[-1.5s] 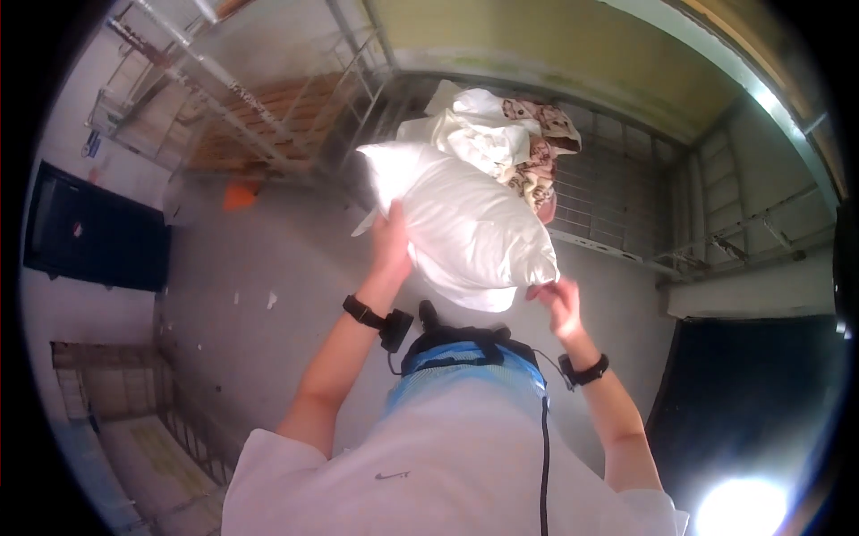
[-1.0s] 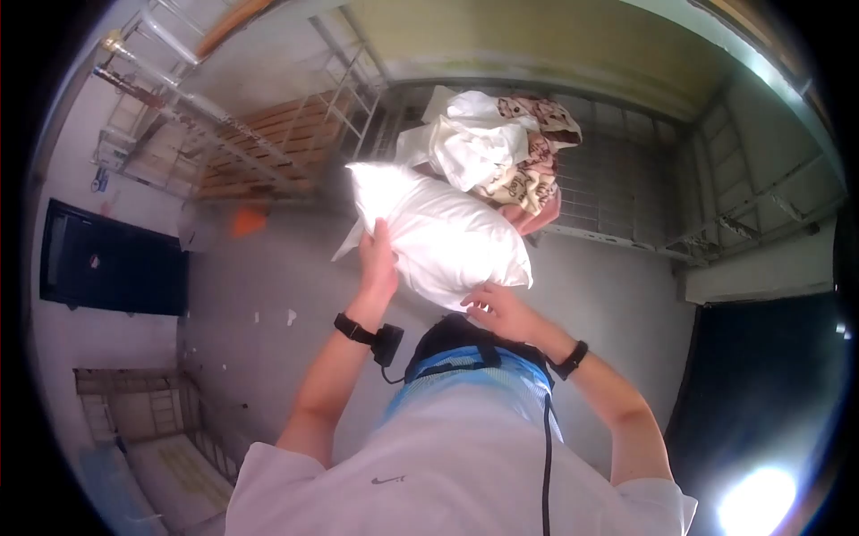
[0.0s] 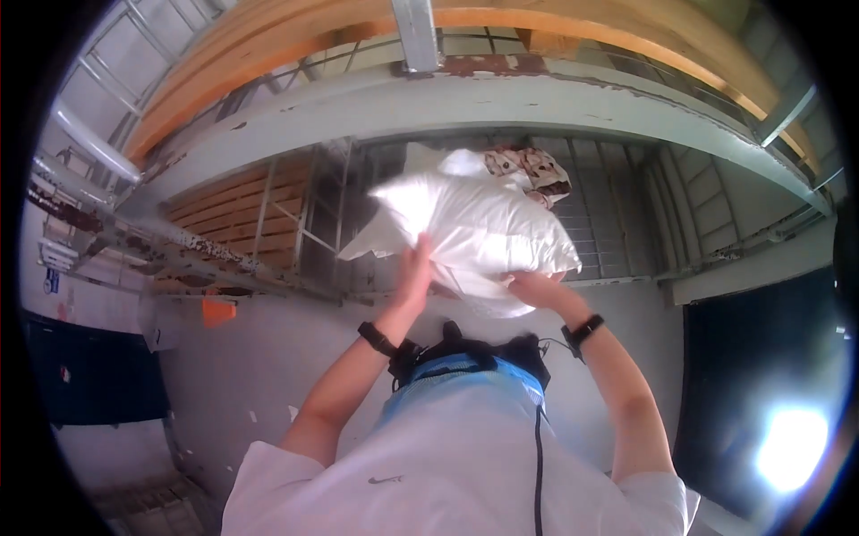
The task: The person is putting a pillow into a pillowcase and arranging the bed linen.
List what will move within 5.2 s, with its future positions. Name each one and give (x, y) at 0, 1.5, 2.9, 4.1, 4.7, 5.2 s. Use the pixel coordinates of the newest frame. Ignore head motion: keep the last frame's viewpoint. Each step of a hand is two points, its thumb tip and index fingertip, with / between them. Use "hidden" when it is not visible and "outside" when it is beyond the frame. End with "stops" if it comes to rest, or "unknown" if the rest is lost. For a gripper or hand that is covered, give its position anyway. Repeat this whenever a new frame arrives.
white pillow: (481, 239) (453, 263) (472, 257) (472, 264) (474, 253) (488, 254)
left hand: (420, 236)/(427, 236) (488, 284)/(501, 279) (454, 299)/(461, 287) (449, 297)/(457, 287) (460, 285)/(460, 268) (456, 250)/(453, 237)
right hand: (510, 283)/(506, 278) (471, 317)/(471, 308) (485, 283)/(484, 285) (496, 277)/(497, 278) (488, 273)/(499, 277) (509, 275)/(511, 268)

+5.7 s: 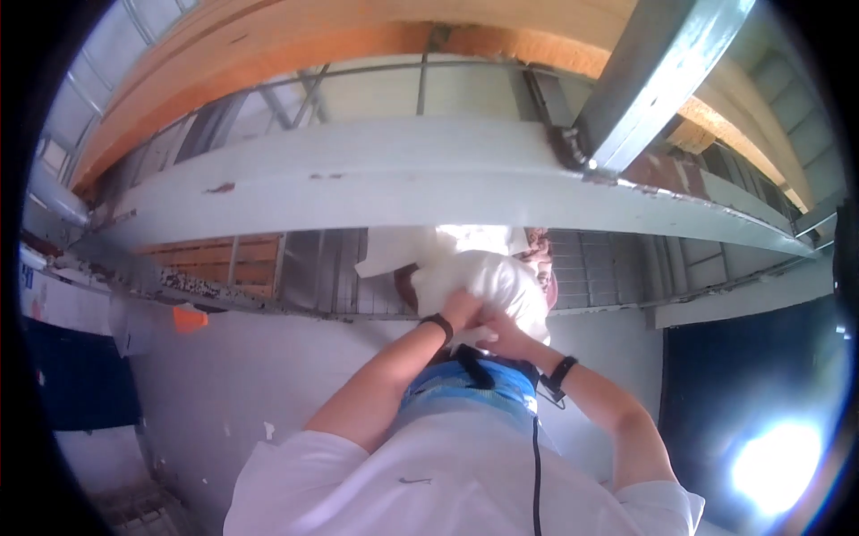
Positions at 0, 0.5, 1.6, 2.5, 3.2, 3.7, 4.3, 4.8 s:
white pillow: (486, 295) (482, 298) (469, 305) (483, 333) (534, 444) (508, 477) (430, 502) (337, 523)
left hand: (477, 317)/(469, 312) (479, 339)/(469, 340) (457, 332)/(450, 329) (475, 344)/(463, 337) (509, 452)/(495, 450) (517, 490)/(497, 492) (419, 508)/(409, 498) (363, 525)/(352, 530)
right hand: (478, 341)/(478, 324) (483, 319)/(482, 309) (474, 321)/(477, 315) (512, 354)/(513, 341) (553, 442)/(555, 428) (519, 458)/(504, 456) (437, 493)/(416, 493) (350, 535)/outside

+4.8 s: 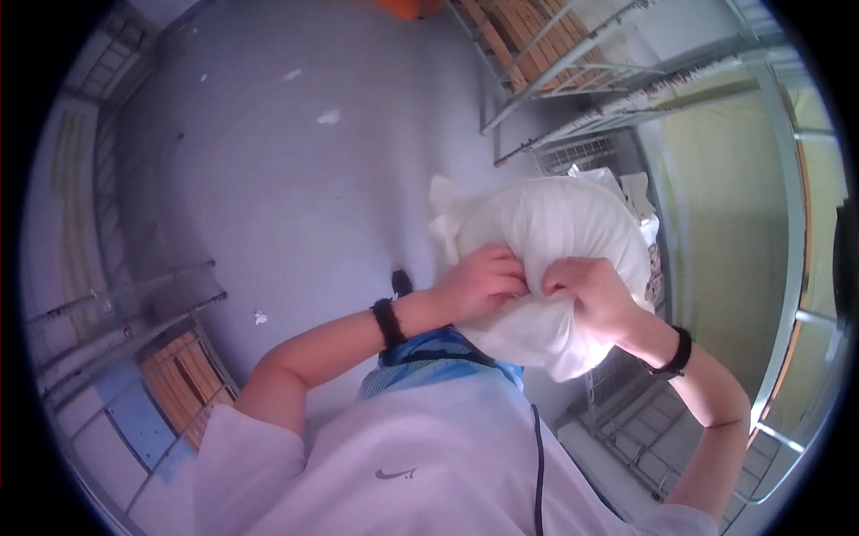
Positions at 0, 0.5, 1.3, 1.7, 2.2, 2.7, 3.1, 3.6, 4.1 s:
white pillow: (544, 265) (544, 176) (424, 88) (321, 23) outside outside outside outside hidden
left hand: (511, 291)/(527, 285) (535, 209)/(516, 224) (347, 36)/(364, 56) outside/(296, 9) outside outside outside outside unknown
right hand: (563, 291)/(555, 285) (580, 145)/(568, 137) (484, 52)/(478, 42) (411, 12)/(408, 3) outside outside outside unknown

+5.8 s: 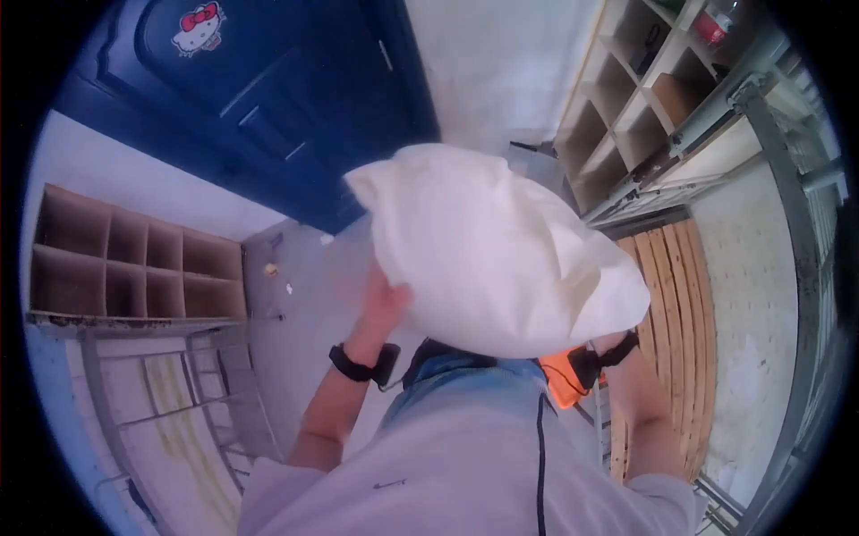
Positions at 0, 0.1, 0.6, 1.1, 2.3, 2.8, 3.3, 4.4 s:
white pillow: (490, 252) (508, 245) (477, 189) (456, 122) (497, 197) (506, 212) (508, 212) (515, 194)
left hand: (370, 255)/(379, 210) (431, 242)/(410, 206) (431, 194)/(421, 177) (375, 95)/(383, 102) (443, 192)/(454, 201) (488, 198)/(471, 198) (495, 201)/(483, 195) (509, 179)/(509, 163)
right hand: (585, 278)/(579, 248) (595, 261)/(589, 231) (588, 207)/(591, 174) (511, 236)/(543, 208) (526, 242)/(532, 249) (536, 233)/(541, 247) (530, 236)/(537, 247) (536, 184)/(544, 170)

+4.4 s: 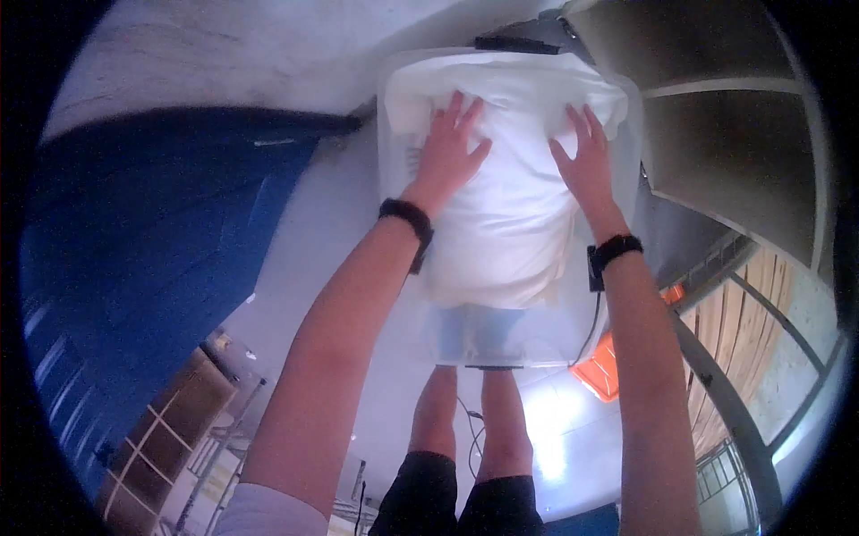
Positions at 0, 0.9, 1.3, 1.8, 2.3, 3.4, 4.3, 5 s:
white pillow: (507, 181) (495, 202) (511, 202) (511, 202) (511, 202) hidden hidden hidden
left hand: (484, 141)/(473, 99) (474, 156)/(459, 133) (453, 353)/(455, 337) (380, 437)/(383, 418) (530, 466)/(524, 451) (582, 522)/(582, 515) (601, 518)/(600, 513) (625, 527)/(626, 524)
right hand: (552, 141)/(567, 105) (512, 165)/(527, 133) (552, 336)/(562, 315) (552, 488)/(562, 475) outside outside outside outside

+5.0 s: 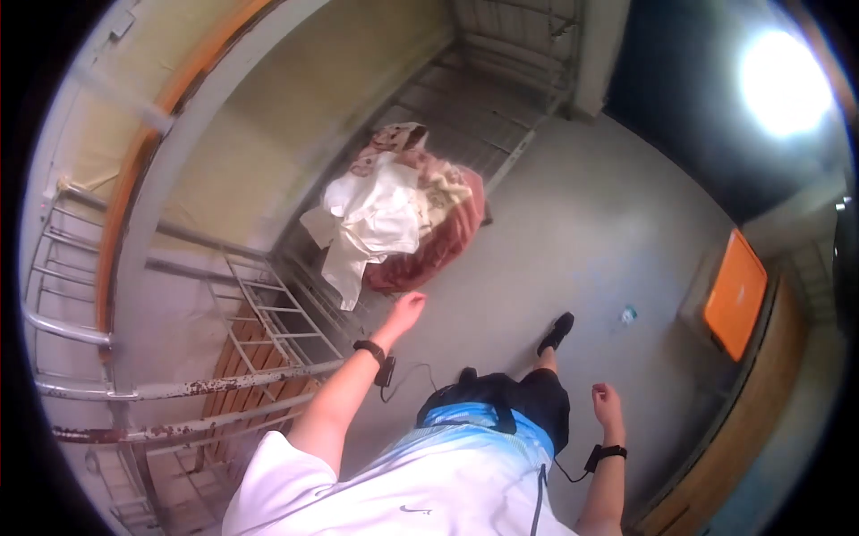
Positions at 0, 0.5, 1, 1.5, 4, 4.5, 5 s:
white pillowcase cloth: (376, 221) (376, 221) (395, 200) (409, 199) (479, 131) (447, 125) (388, 150)
left hand: (422, 300)/(422, 295) (417, 287)/(407, 272) (387, 207)/(380, 194) (439, 210)/(436, 201) (421, 124)/(413, 129) (312, 94)/(313, 99) (288, 185)/(280, 169)
right hand: (594, 385)/(595, 382) (606, 282)/(604, 280) (552, 242)/(550, 240) (429, 171)/(433, 171) unknown

